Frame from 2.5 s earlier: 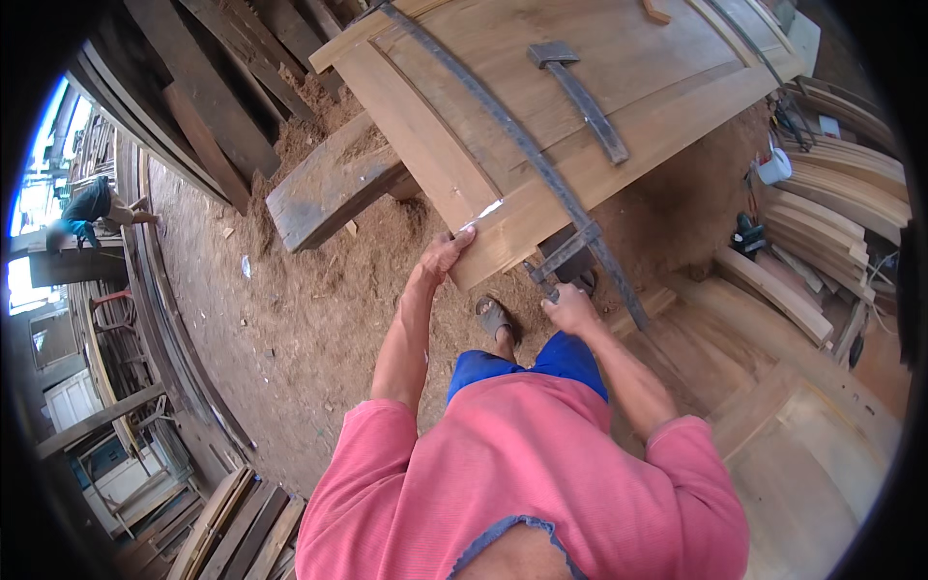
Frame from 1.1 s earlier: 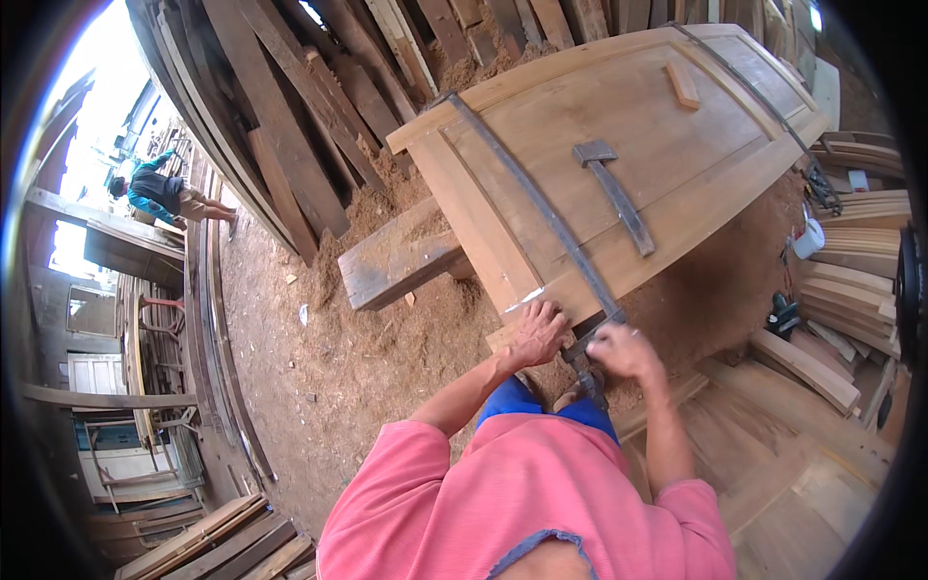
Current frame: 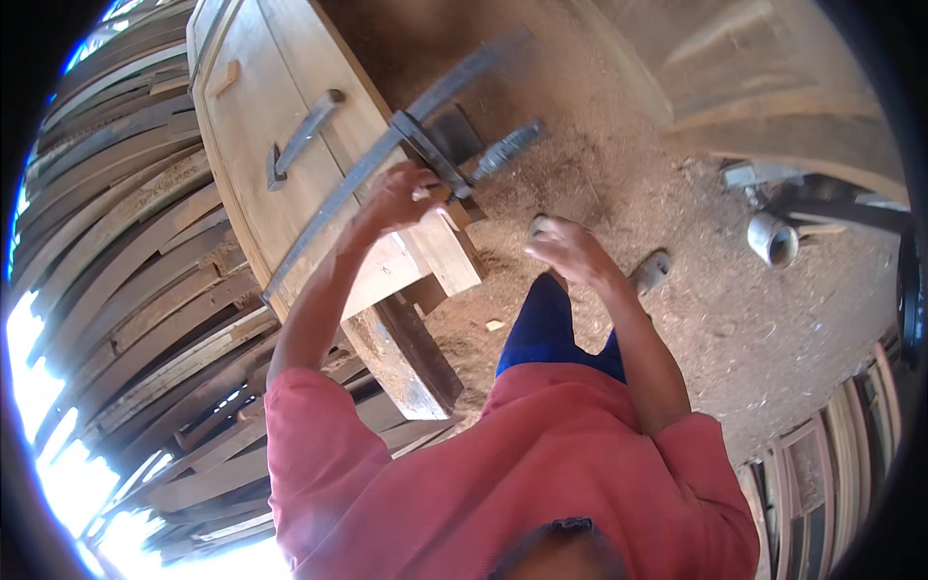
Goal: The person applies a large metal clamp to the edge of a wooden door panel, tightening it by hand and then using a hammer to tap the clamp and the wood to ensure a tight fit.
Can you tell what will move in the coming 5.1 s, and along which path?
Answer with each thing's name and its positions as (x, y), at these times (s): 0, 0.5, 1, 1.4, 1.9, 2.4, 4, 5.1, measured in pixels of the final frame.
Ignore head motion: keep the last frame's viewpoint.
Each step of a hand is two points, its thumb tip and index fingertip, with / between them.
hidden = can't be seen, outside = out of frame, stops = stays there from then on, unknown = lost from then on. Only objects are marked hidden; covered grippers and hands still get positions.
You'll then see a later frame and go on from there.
long metal bar clamp: (357, 174) (365, 168) (354, 179) (348, 177) (379, 169) stops
left hand: (444, 207)/(439, 183) (434, 204)/(429, 182) (442, 207)/(434, 181) (535, 265)/(525, 225) (484, 209)/(500, 186) (473, 205)/(472, 198) (481, 202)/(472, 198) (482, 198)/(474, 196)
right hand: (531, 248)/(543, 226) (442, 232)/(444, 216) (460, 251)/(487, 242) (500, 148)/(521, 119) (552, 162)/(561, 161) (545, 156)/(541, 141) (524, 181)/(540, 171) (502, 180)/(512, 162)

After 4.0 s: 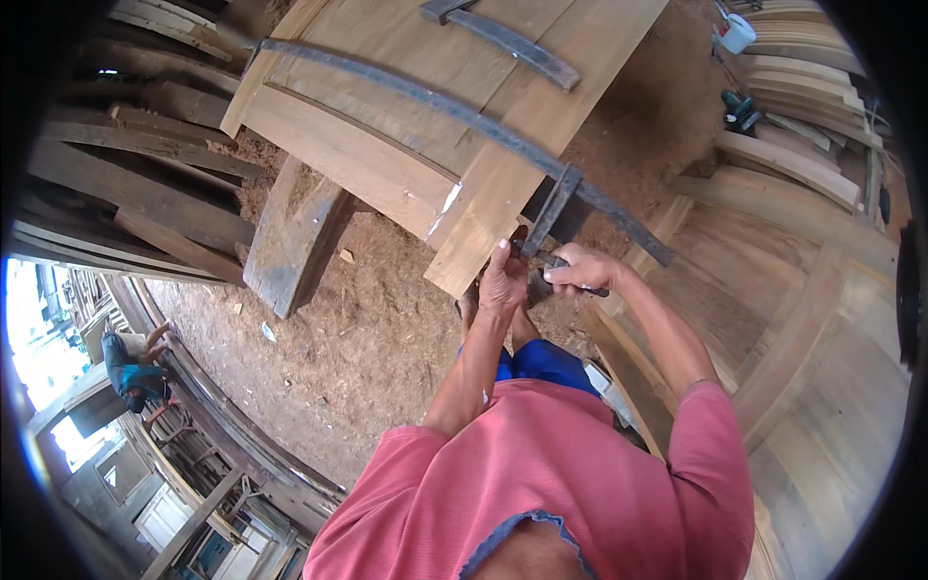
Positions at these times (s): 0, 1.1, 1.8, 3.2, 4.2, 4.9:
square-headed hammer: (502, 38) (502, 38) (502, 38) (479, 62) (558, 287) (552, 274)
right hand: (547, 281)/(552, 279) (538, 262)/(553, 259) (549, 268)/(562, 259) (495, 99)/(505, 110) (546, 303)/(558, 275) (544, 283)/(558, 260)

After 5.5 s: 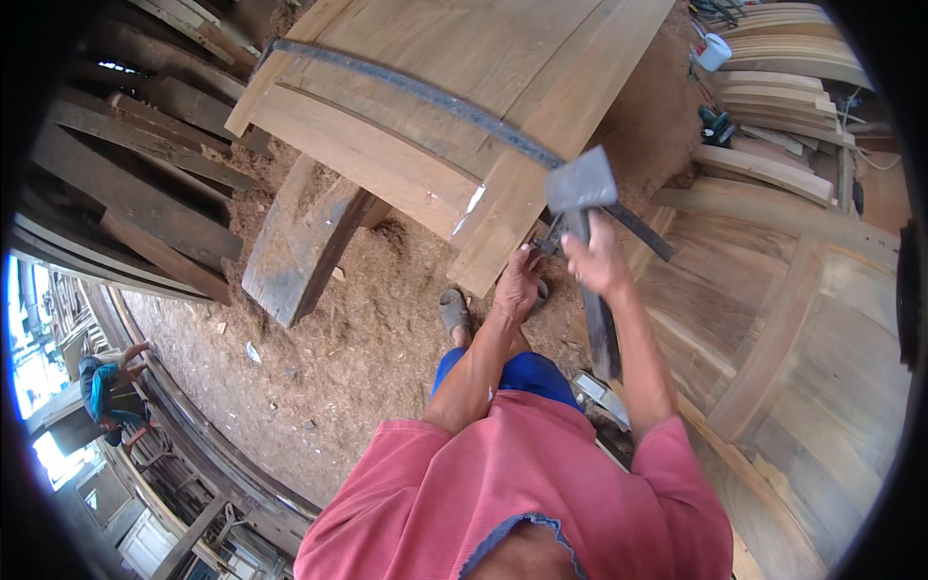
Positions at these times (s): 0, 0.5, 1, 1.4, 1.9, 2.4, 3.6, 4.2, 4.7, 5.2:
long metal bar clamp: (506, 132) (502, 132) (515, 129) (520, 133) (553, 190) (571, 180) (508, 179) (511, 178) (504, 168) (502, 162)
square-headed hammer: (587, 246) (574, 136) stops
left hand: (525, 248)/(526, 243) (518, 298)/(524, 291) (460, 230)/(464, 229) (463, 267)/(461, 230) (457, 265)/(460, 225) (479, 263)/(446, 239) (540, 255)/(525, 210) (541, 220)/(531, 193) (548, 215)/(541, 193) (543, 235)/(533, 204)
right hand: (567, 236)/(573, 229) (589, 181)/(589, 168) (590, 269)/(600, 255) (587, 280)/(599, 265) (598, 254)/(609, 242) (611, 240)/(620, 220) (599, 254)/(609, 250) (585, 260)/(597, 254) (584, 255)/(603, 245) (604, 255)/(616, 249)

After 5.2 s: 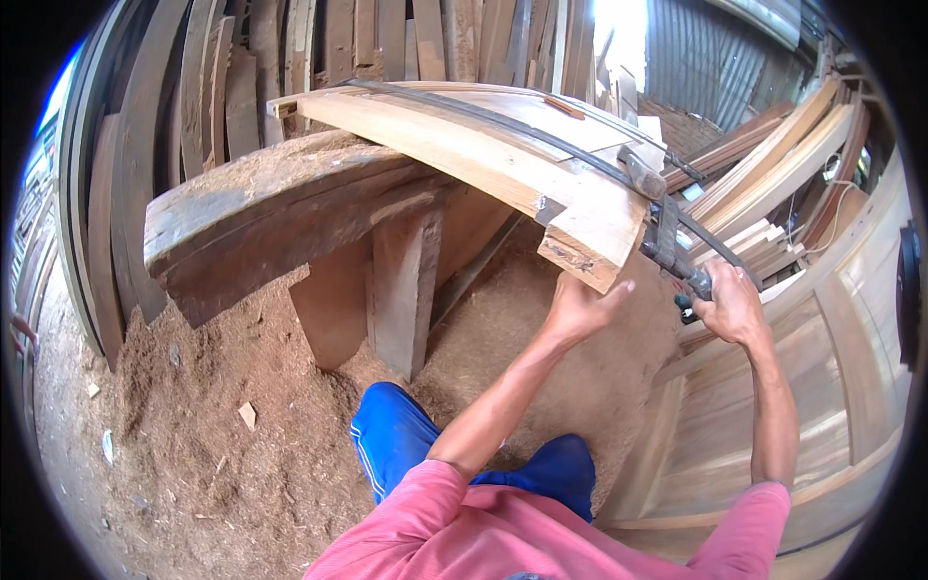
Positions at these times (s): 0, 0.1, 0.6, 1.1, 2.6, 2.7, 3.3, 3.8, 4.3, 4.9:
long metal bar clamp: (587, 158) (590, 158) (602, 157) (624, 166) (587, 165) (578, 163) (573, 183) (571, 188) (563, 187) (558, 213)
square-headed hammer: (641, 173) (641, 173) (641, 173) (641, 173) (641, 173) (641, 173) (641, 173) (641, 173) (617, 211) (697, 284)
left hand: (627, 283)/(608, 244) (597, 282)/(568, 235) (526, 203)/(529, 160) (535, 209)/(527, 165) (511, 212)/(506, 165) (510, 215)/(493, 166) (479, 241)/(495, 183) (664, 356)/(633, 349) (611, 310)/(608, 319) (598, 357)/(600, 355)
right hand: (701, 300)/(713, 283) (696, 302)/(711, 288) (705, 291)/(718, 285) (716, 283)/(725, 274) (717, 282)/(722, 285) (711, 284)/(715, 284) (697, 317)/(707, 302) (692, 320)/(693, 302) (608, 195)/(632, 197) (705, 298)/(695, 291)

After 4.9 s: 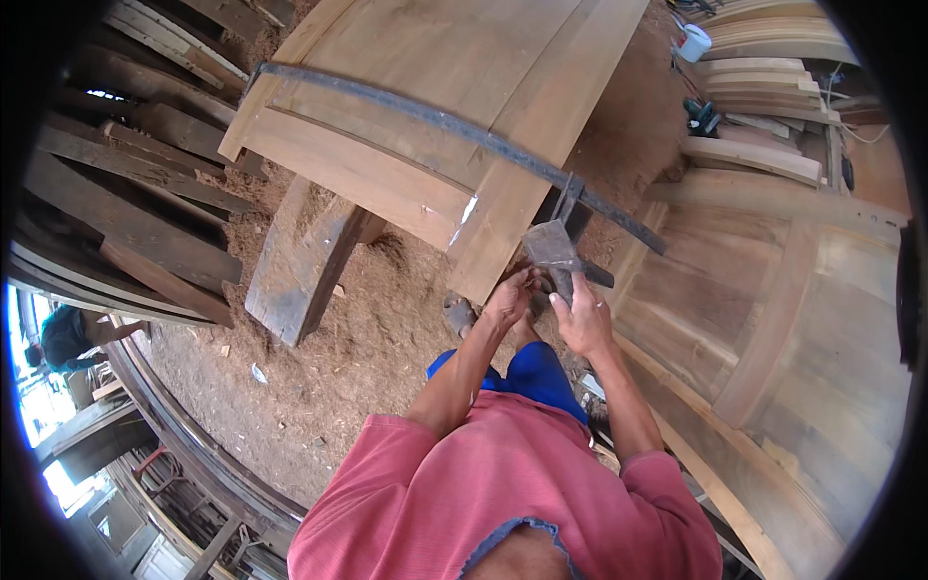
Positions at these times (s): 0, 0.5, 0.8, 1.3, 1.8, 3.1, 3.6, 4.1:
long metal bar clamp: (499, 145) (498, 142) (500, 144) (502, 144) (506, 144) (490, 137) (493, 145) (477, 149)
square-headed hammer: (566, 275) (560, 274) (562, 273) (568, 279) (569, 272) (531, 112) stops
left hand: (525, 270)/(530, 263) (530, 270)/(531, 261) (531, 270)/(532, 261) (530, 268)/(532, 260) (533, 269)/(536, 262) (450, 234)/(461, 240) (441, 238)/(453, 245) (410, 253)/(427, 252)
right hand: (557, 298)/(567, 275) (559, 296)/(573, 272) (563, 296)/(578, 276) (561, 297)/(575, 285) (564, 302)/(577, 291) (584, 241)/(584, 231) (580, 287)/(588, 278) (578, 276)/(581, 265)

